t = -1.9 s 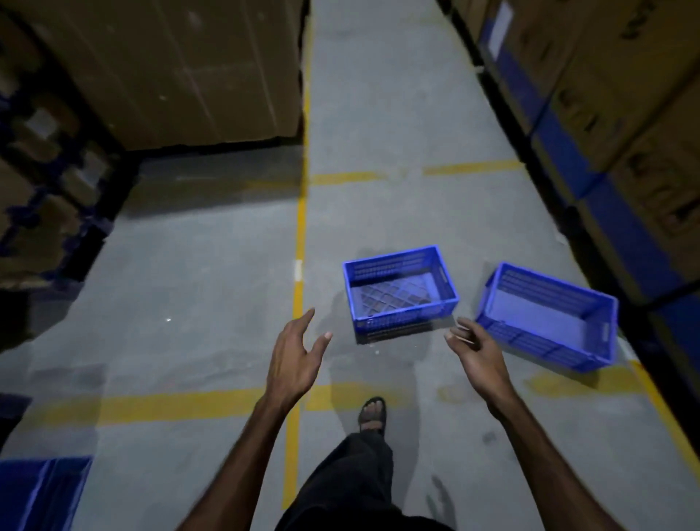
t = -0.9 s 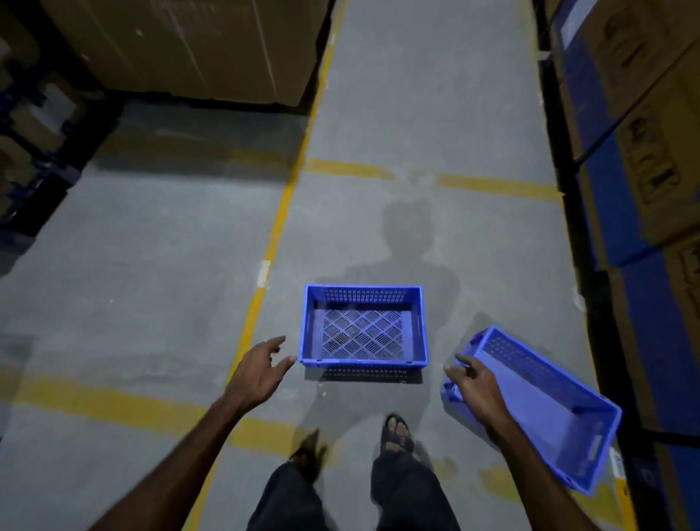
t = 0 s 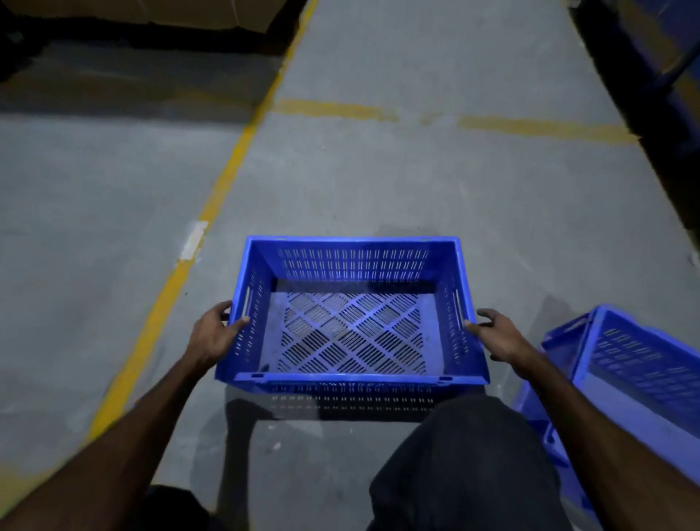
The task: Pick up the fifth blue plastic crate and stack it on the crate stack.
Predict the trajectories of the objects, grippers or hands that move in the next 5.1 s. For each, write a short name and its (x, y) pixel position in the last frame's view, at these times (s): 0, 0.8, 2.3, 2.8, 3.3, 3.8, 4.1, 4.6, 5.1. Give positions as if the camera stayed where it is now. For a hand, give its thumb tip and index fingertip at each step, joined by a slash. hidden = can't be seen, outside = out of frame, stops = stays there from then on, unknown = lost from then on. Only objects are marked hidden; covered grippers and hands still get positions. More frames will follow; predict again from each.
left hand: (249, 314)/(233, 303) (241, 296)/(241, 287) unknown
right hand: (462, 320)/(476, 312) (466, 306)/(457, 299) unknown

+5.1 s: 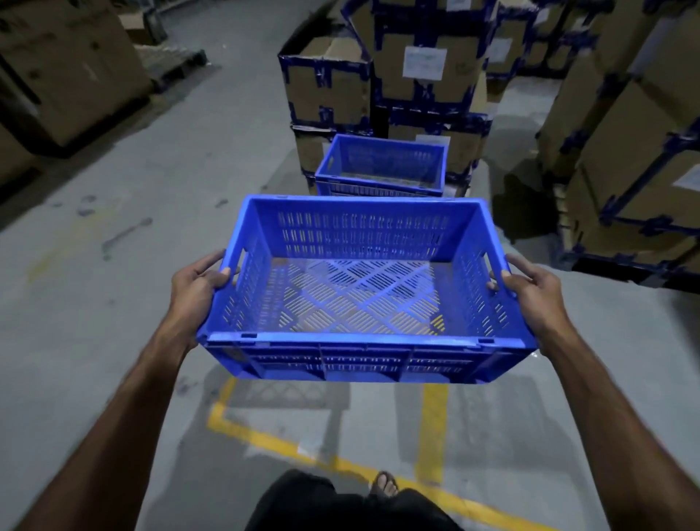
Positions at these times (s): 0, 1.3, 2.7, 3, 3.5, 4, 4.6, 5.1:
blue plastic crate with lattice bottom: (366, 287) (372, 155) (379, 123) (381, 126) (380, 116) (380, 129) (385, 126) (386, 131)
left hand: (230, 277)/(232, 253) (294, 129)/(296, 122) (319, 104)/(321, 95) (319, 107)/(321, 100) (313, 118)/(316, 124) (303, 156)/(307, 154) (308, 157)/(315, 152) (310, 164)/(318, 158)
right hand: (502, 275)/(502, 257) (456, 143)/(463, 140) (447, 119)/(450, 116) (446, 124)/(450, 121) (432, 132)/(426, 147) (434, 151)/(429, 168) (439, 156)/(439, 165) (445, 155)/(444, 173)

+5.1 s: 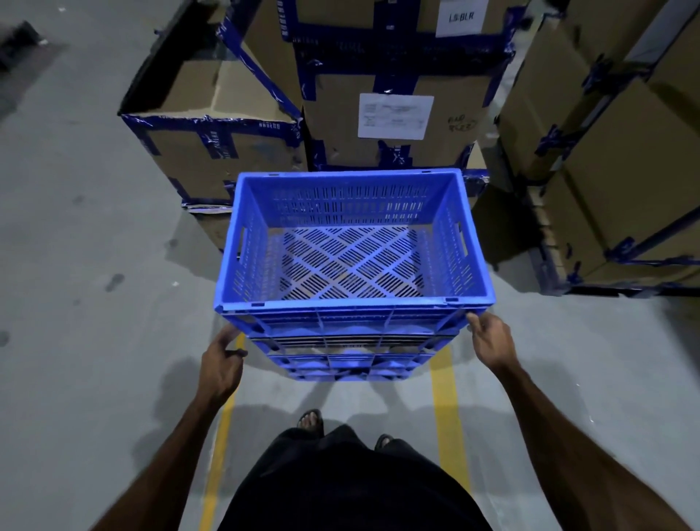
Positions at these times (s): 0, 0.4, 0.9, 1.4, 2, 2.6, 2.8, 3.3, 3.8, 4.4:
left hand: (234, 360)/(244, 325) (236, 361)/(242, 327) (242, 358)/(248, 324) (242, 359)/(242, 324) (244, 361)/(247, 323) (201, 255)/(209, 261) (231, 217)/(237, 224) (252, 236)/(245, 241) stops
right hand: (470, 309)/(466, 324) (468, 310)/(464, 327) (467, 312)/(463, 324) (467, 311)/(468, 329) (468, 316)/(466, 327) (503, 249)/(496, 256) (475, 204)/(472, 223) (450, 239)/(460, 249) (452, 239)/(470, 256) (450, 238)/(468, 257)

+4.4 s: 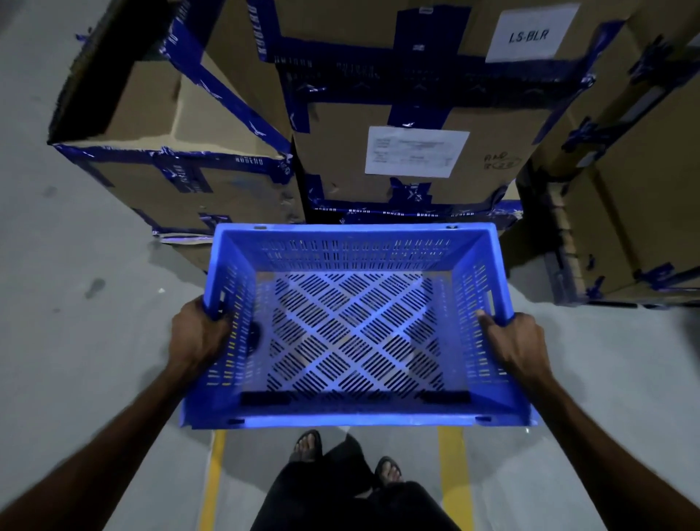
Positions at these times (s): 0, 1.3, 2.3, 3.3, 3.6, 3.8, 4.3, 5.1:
left hand: (231, 314)/(223, 314) (294, 253)/(278, 220) (372, 247)/(341, 236) (375, 252)/(352, 227) (344, 260)/(330, 204) (303, 299)/(281, 244) (244, 363)/(216, 306) (231, 355)/(196, 310)
right hand: (479, 311)/(497, 330) (333, 395)/(350, 356) (301, 430)/(349, 404) (303, 434)/(356, 408) (305, 435)/(355, 411) (318, 403)/(340, 373) (459, 352)/(486, 308) (467, 345)/(492, 307)

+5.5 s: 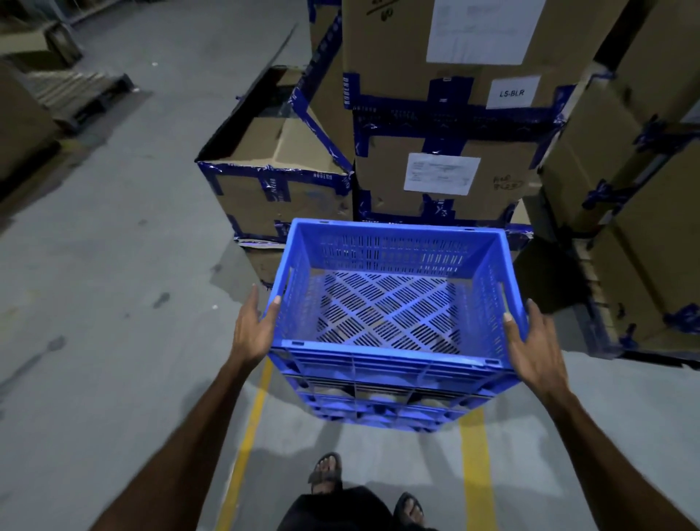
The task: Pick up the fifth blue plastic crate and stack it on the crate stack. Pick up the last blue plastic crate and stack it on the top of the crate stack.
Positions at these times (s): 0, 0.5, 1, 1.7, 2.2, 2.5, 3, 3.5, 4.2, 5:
left hand: (278, 298)/(256, 288) (280, 367)/(246, 345) (296, 425)/(262, 388) outside/(282, 496) outside outside unknown
right hand: (508, 316)/(528, 303) (532, 358)/(537, 346) (527, 420)/(539, 395) outside outside unknown

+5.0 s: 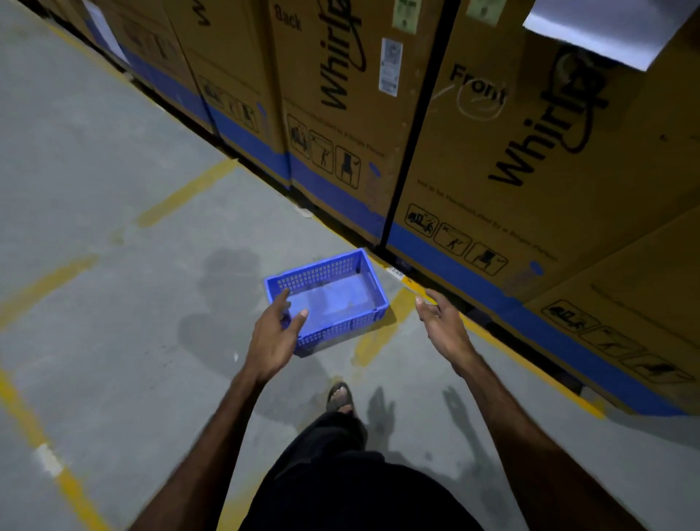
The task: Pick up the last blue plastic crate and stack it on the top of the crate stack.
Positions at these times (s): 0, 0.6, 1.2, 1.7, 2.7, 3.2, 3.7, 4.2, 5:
blue plastic crate with solid bottom: (327, 299) (327, 299) (327, 299) (329, 301) (319, 300) (272, 265) (185, 243) (69, 326) outside
left hand: (306, 312)/(287, 291) (281, 291)/(261, 288) (297, 298)/(279, 300) (294, 309)/(284, 307) (272, 315)/(268, 307) (185, 309)/(188, 296) outside outside unknown
right hand: (417, 298)/(424, 289) (393, 262)/(399, 259) (373, 262)/(377, 262) (372, 280)/(378, 275) (365, 274)/(362, 270) (343, 214)/(338, 213) (293, 153)/(290, 151) (167, 145)/(177, 155) outside

